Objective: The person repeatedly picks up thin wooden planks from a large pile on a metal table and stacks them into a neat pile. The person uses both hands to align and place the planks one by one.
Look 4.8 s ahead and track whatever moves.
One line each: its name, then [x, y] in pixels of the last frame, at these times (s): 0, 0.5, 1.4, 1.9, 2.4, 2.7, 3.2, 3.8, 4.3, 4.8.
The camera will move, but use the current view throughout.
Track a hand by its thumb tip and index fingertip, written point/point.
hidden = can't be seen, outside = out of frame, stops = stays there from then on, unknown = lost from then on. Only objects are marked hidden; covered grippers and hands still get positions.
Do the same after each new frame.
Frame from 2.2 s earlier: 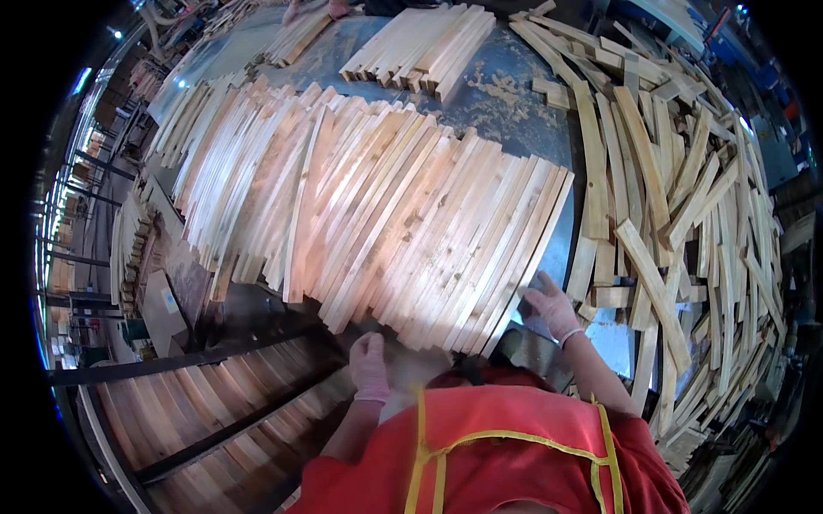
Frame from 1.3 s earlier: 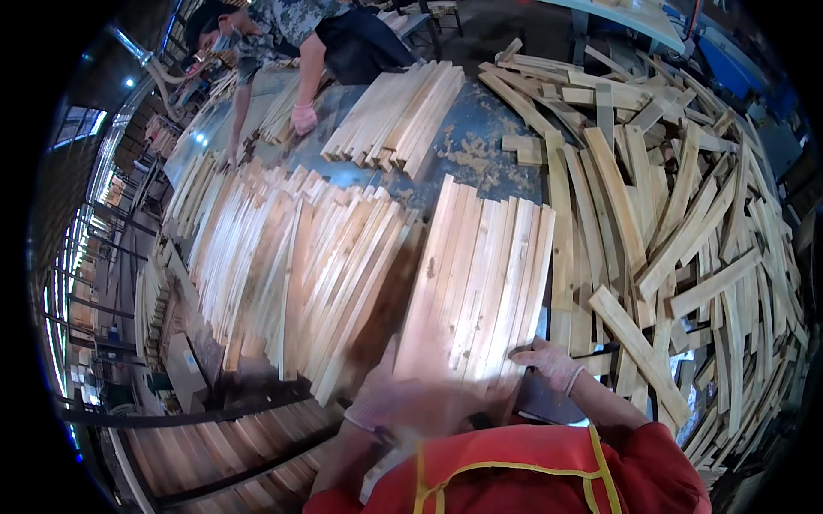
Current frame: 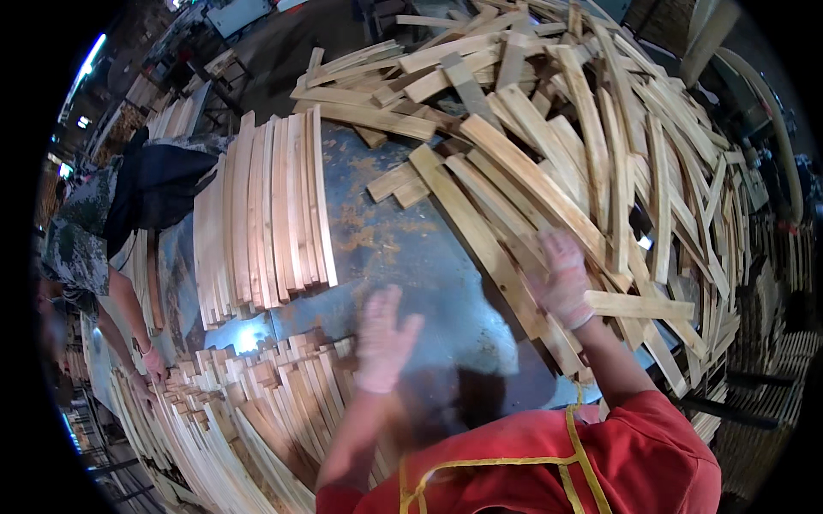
orange-tinted wooden plank: [545, 199] [532, 249] [459, 394] [458, 390] [431, 405] [413, 415] stops
pale flat wooden plank: [639, 306] [639, 306] [639, 306] [560, 374] [450, 376] [421, 407] [428, 412] stops
broad tan wooden plank: hidden hidden [604, 277] [604, 277] [590, 260] [547, 330] [441, 410] [441, 402] stops
curved pale wooden plank: hidden hidden [585, 283] [585, 283] [585, 283] [585, 283] [554, 276] [456, 399] [457, 407] [457, 407]
yellowish knotted wooden plank: [478, 238] [478, 238] [478, 238] [478, 238] [478, 238] [478, 238] [478, 238] [478, 238] [454, 371] [464, 400]
light tan wooden plank: hidden hidden hidden hidden hidden hidden [550, 373] [550, 373] [550, 373] [496, 418]
left hand: [414, 318]/[387, 287] [510, 318]/[476, 294] [461, 394]/[432, 378] [470, 408]/[437, 385] [457, 410]/[432, 403] [434, 414]/[409, 405] [448, 420]/[416, 399] [452, 419]/[417, 403] [457, 417]/[422, 403] [458, 414]/[433, 396]
right hand: [533, 266]/[546, 227] [546, 296]/[550, 275] [487, 446]/[487, 412] [581, 383]/[578, 345] [584, 287]/[598, 260] [535, 356]/[547, 324] [556, 297]/[571, 268] [465, 400]/[460, 363] [480, 412]/[473, 373] [471, 414]/[471, 393]

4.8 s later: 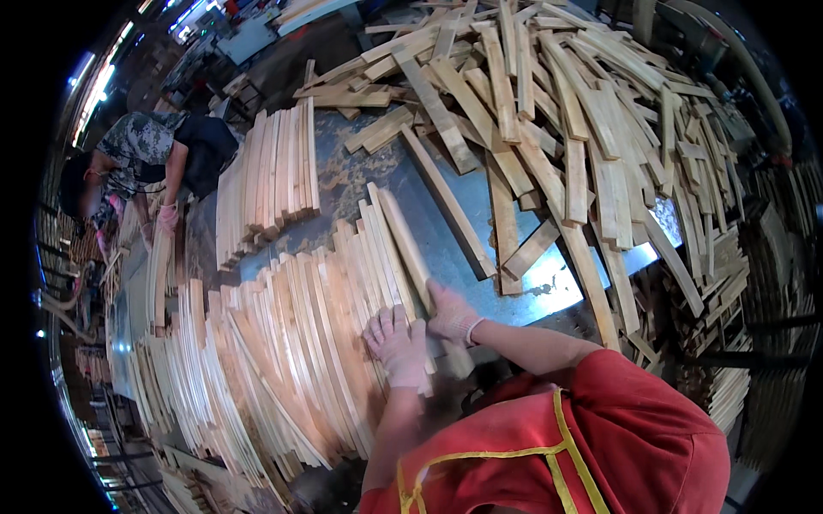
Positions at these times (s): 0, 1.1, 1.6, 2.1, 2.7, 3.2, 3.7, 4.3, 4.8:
long curved wooden plank: [581, 263] [578, 258] [589, 270] [456, 269] [432, 276] [420, 296] stops
brownish wooden slat: [531, 248] [531, 248] [531, 248] [531, 248] [531, 248] [531, 248] [546, 275] hidden hidden
yellowish wooden plank: [473, 113] [473, 113] [473, 113] [473, 113] [473, 113] [473, 113] [473, 113] [481, 126] [442, 249]
pale wooden plank: hidden hidden hidden hidden hidden hidden [572, 175] [572, 175] [566, 203]
left hand: [421, 326]/[396, 305] [504, 305]/[476, 280] [449, 318]/[421, 295] [457, 327]/[422, 309] [427, 299]/[386, 296] [377, 322]/[328, 315] [368, 362]/[342, 347] [514, 285]/[485, 266] [467, 321]/[443, 309]
right hand: [430, 320]/[430, 299] [548, 221]/[549, 187] [582, 282]/[590, 242] [439, 253]/[448, 242] [369, 201]/[365, 197] [435, 312]/[427, 296] [561, 270]/[548, 263] [486, 180]/[487, 147] [546, 189]/[552, 149]

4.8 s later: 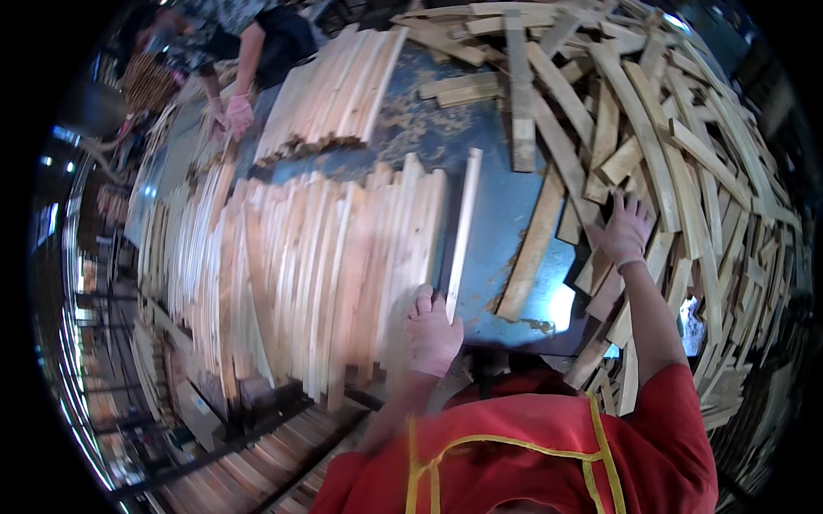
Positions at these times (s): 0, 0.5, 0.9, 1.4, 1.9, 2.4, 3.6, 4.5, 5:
yellowish wooden plank: [463, 238] [440, 263] [430, 272] stops
pale wooden plank: [610, 251] [608, 318] [443, 270] [440, 276] stops
golden brown wooden plank: [532, 244] [532, 244] [532, 244] [533, 234] [477, 322] [493, 277] [489, 288] [446, 277] [446, 277]
arched pale wooden plank: [643, 128] [643, 128] [643, 128] [638, 153] [571, 254] [503, 282] [497, 292] [455, 276] [455, 276]
dull brown wooden plank: [561, 154] [561, 154] [561, 154] [561, 154] [561, 154] [525, 275] [519, 276] [464, 273] [464, 273]
left hand: [456, 316]/[439, 294] [440, 338]/[419, 304] [443, 319]/[429, 294] [520, 306]/[501, 268] [469, 405]/[468, 365] [500, 379]/[488, 335] [478, 382]/[471, 346] [349, 366]/[322, 347] [455, 330]/[444, 303]
right hand: [598, 225]/[623, 188] [603, 298]/[618, 259] [455, 338]/[445, 300] [650, 197]/[660, 168] [572, 274]/[576, 250] [524, 288]/[530, 262] [514, 309]/[513, 288] [482, 169]/[486, 172] [514, 134]/[512, 124]

